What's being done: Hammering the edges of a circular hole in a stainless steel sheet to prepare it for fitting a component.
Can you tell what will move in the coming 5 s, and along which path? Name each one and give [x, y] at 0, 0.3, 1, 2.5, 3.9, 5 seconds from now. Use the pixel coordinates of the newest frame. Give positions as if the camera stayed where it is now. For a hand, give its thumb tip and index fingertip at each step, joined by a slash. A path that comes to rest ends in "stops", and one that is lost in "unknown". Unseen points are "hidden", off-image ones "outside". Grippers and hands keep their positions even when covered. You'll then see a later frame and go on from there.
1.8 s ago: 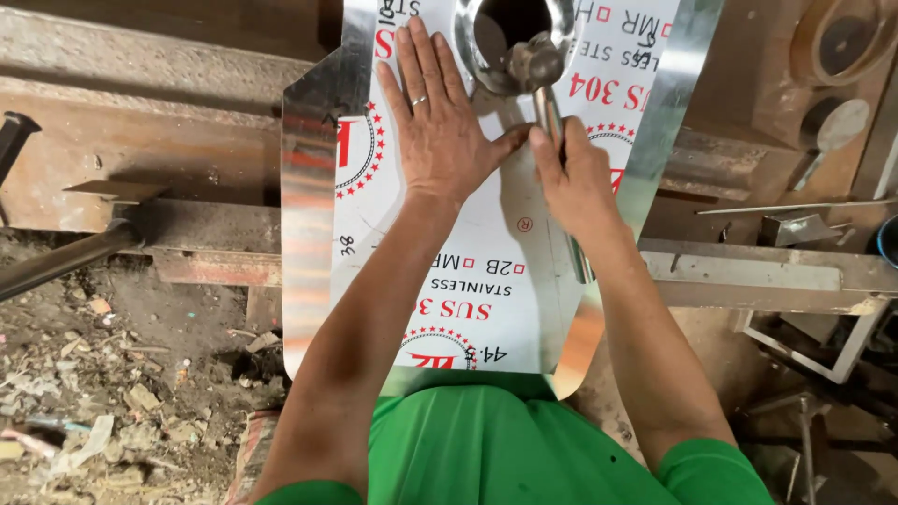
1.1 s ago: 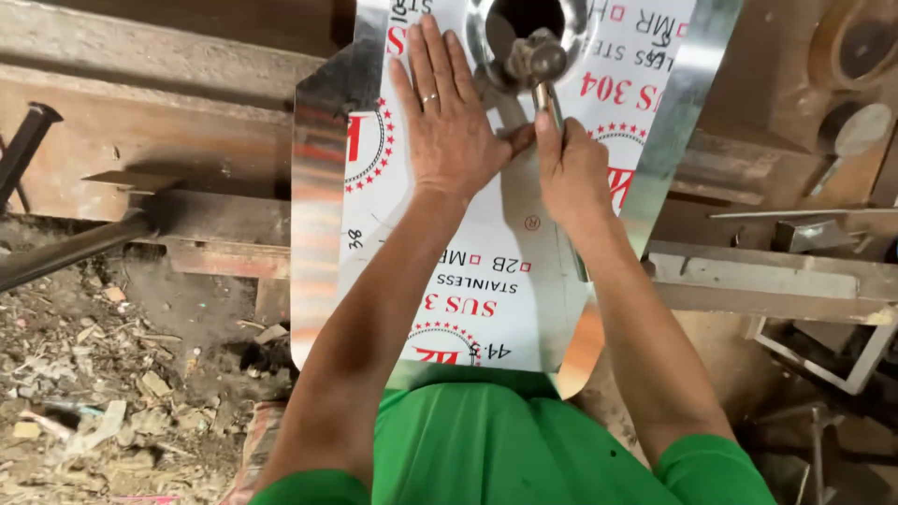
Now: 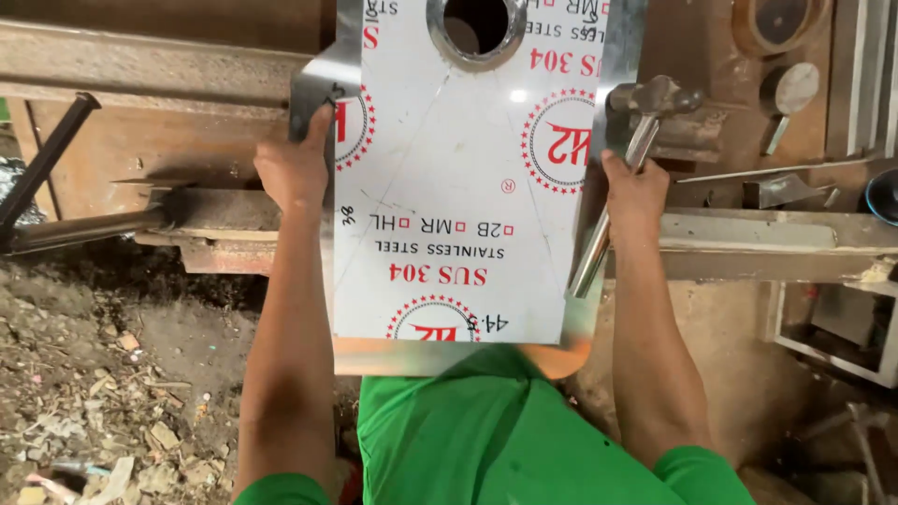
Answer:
stainless steel sheet with round hole: [466, 161] [463, 153] [491, 164] [511, 144] [497, 115] [494, 107]
ball-peen hammer with metal handle: [631, 161] [651, 113] [671, 191] [649, 321] [643, 305] [649, 304]
left hand: [332, 113]/[307, 142] [320, 137]/[309, 173] [392, 118]/[343, 128] [472, 67]/[459, 70] [487, 103]/[452, 48] [464, 126]/[390, 45]
right hand: [613, 155]/[618, 172] [627, 101]/[634, 113] [643, 184]/[684, 173] [631, 298]/[641, 311] [616, 289]/[623, 311] [626, 300]/[645, 320]

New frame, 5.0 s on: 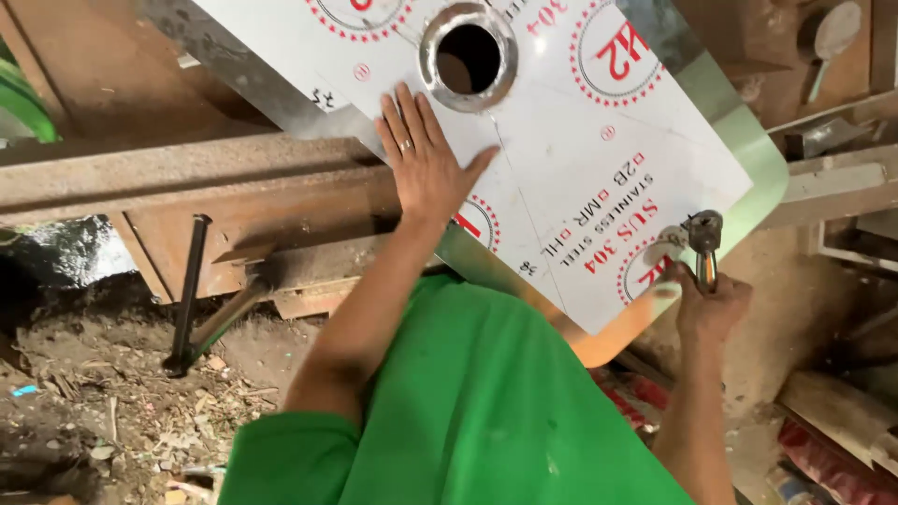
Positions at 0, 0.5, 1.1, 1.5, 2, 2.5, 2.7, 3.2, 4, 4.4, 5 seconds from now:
stainless steel sheet with round hole: [519, 126] [514, 139] [506, 125] [505, 120] [503, 122] [510, 119] [506, 121] [508, 118] [504, 115] [503, 116] [510, 139]
ball-peen hammer with metal handle: [706, 267] [572, 176] [520, 120] [518, 121] [555, 91] [517, 119] [542, 93] [513, 126] [510, 116] [515, 118] [507, 272]
left hand: [496, 150]/[415, 95] [496, 152]/[418, 100] [491, 147]/[413, 96] [487, 151]/[414, 95] [491, 147]/[413, 96] [491, 152]/[420, 95] [494, 146]/[418, 92] [489, 152]/[420, 94] [485, 155]/[415, 93] [486, 149]/[414, 94] [487, 140]/[452, 96]
right hand: [681, 268]/[704, 283] [553, 182]/[574, 201] [504, 125]/[529, 136] [507, 133]/[529, 134] [529, 99]/[543, 109] [509, 136]/[529, 134] [521, 106]/[539, 112] [507, 141]/[524, 142] [506, 133]/[523, 129] [513, 134]/[529, 134] [481, 298]/[497, 240]

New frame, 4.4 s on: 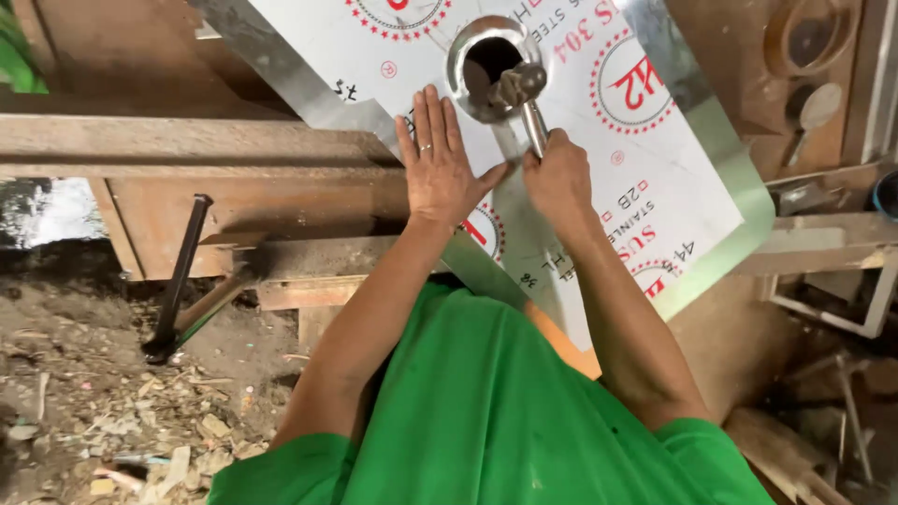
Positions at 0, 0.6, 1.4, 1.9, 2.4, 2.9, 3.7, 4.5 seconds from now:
stainless steel sheet with round hole: [528, 135] [528, 155] [454, 131] [450, 122] [447, 136] [447, 123] stops
ball-peen hammer with metal handle: [536, 136] [508, 293] [592, 286] [595, 272] [589, 235] [552, 172] [531, 149] [518, 134]
left hand: [505, 166]/[439, 98] [504, 154]/[474, 103] [516, 155]/[471, 102] [525, 160]/[474, 105] [510, 149]/[427, 91] [503, 150]/[436, 87] [500, 155]/[445, 94] [500, 153]/[417, 88]
right hand: [531, 152]/[547, 154] [477, 312]/[502, 256] [567, 285]/[586, 234] [580, 270]/[603, 229] [570, 235]/[589, 246] [529, 162]/[548, 183] [512, 142]/[537, 161] [502, 133]/[527, 149]

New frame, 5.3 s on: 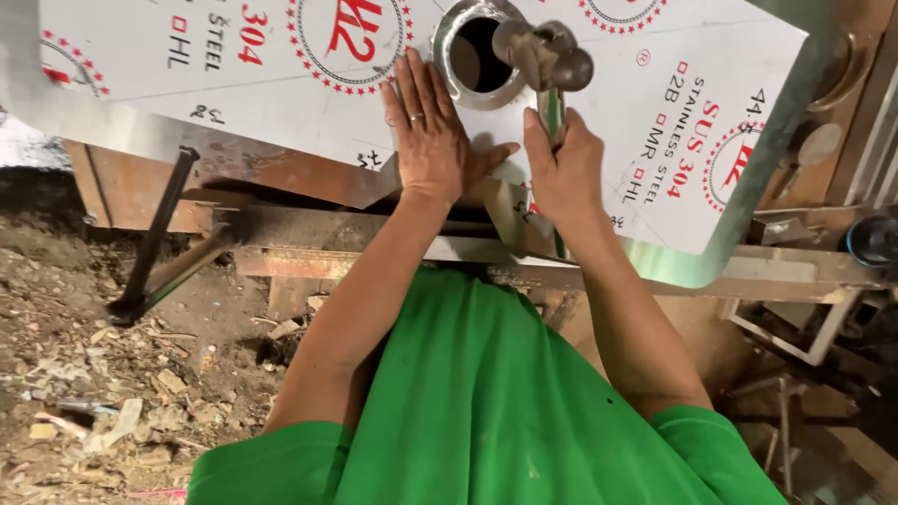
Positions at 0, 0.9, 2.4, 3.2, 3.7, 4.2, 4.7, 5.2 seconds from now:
stainless steel sheet with round hole: [456, 112] [492, 90] [454, 105] stops
ball-peen hammer with metal handle: [551, 112] [643, 187] stops
black round drain strainer: [874, 240] [874, 240] [450, 40] [452, 44] [445, 42] [446, 47] [454, 45] [455, 40]
left hand: [512, 143]/[426, 61] [457, 126]/[436, 69] [452, 122]/[374, 69] [460, 100]/[411, 26] [458, 100]/[406, 28] [457, 101]/[403, 22] [458, 98]/[407, 24] [463, 100]/[413, 25]
right hand: [528, 114]/[540, 137] [689, 200]/[694, 210] [453, 64]/outside [515, 90]/[556, 12] [505, 91]/[549, 15] [480, 92]/[508, 19] [481, 94]/[492, 28] [485, 93]/[495, 33]

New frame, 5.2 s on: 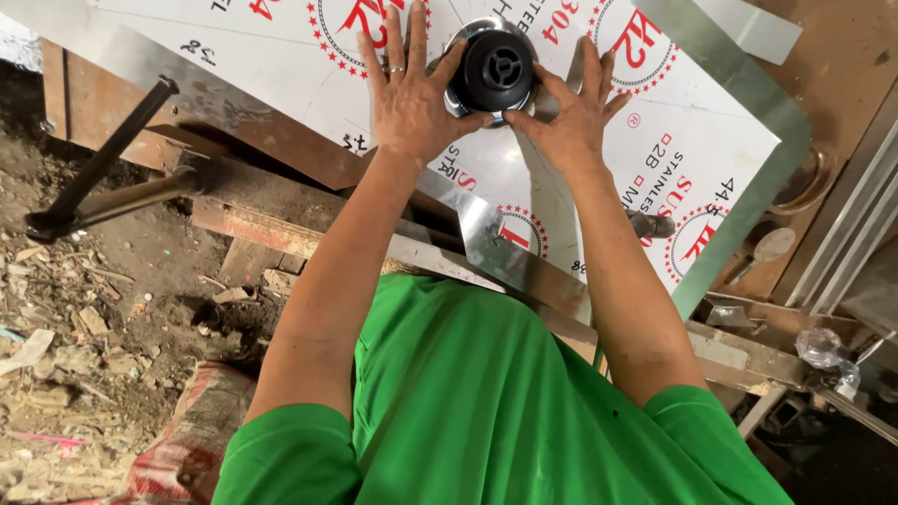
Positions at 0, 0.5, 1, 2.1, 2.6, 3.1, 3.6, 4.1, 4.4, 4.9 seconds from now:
stainless steel sheet with round hole: [484, 119] [484, 119] [484, 119] [484, 119] [484, 119] [441, 132] [431, 73] [449, 59] [463, 64] [472, 24]
ball-peen hammer with metal handle: [645, 233] [645, 233] [645, 233] [645, 233] [645, 233] [608, 254] [550, 217] [529, 198] [515, 202] [618, 277]
black round drain strainer: [494, 70] [496, 77] [606, 89] [744, 286] [726, 292] [712, 277] stops
left hand: [487, 128]/[461, 43] [488, 130]/[440, 30] [488, 167]/[458, 101] [469, 165]/[449, 117] [466, 173]/[447, 127] [468, 148]/[433, 71] [471, 132]/[471, 73] [449, 104]/[447, 56] [427, 89]/[422, 47] [407, 93]/[391, 41]
right hand: [507, 128]/[532, 76] [505, 125]/[536, 64] [580, 95]/[646, 48] [738, 267]/[773, 288] [685, 268]/[704, 272] [596, 260]/[610, 267] [535, 220]/[554, 228] [517, 199]/[534, 210] [500, 203]/[522, 206] [607, 267]/[617, 276]

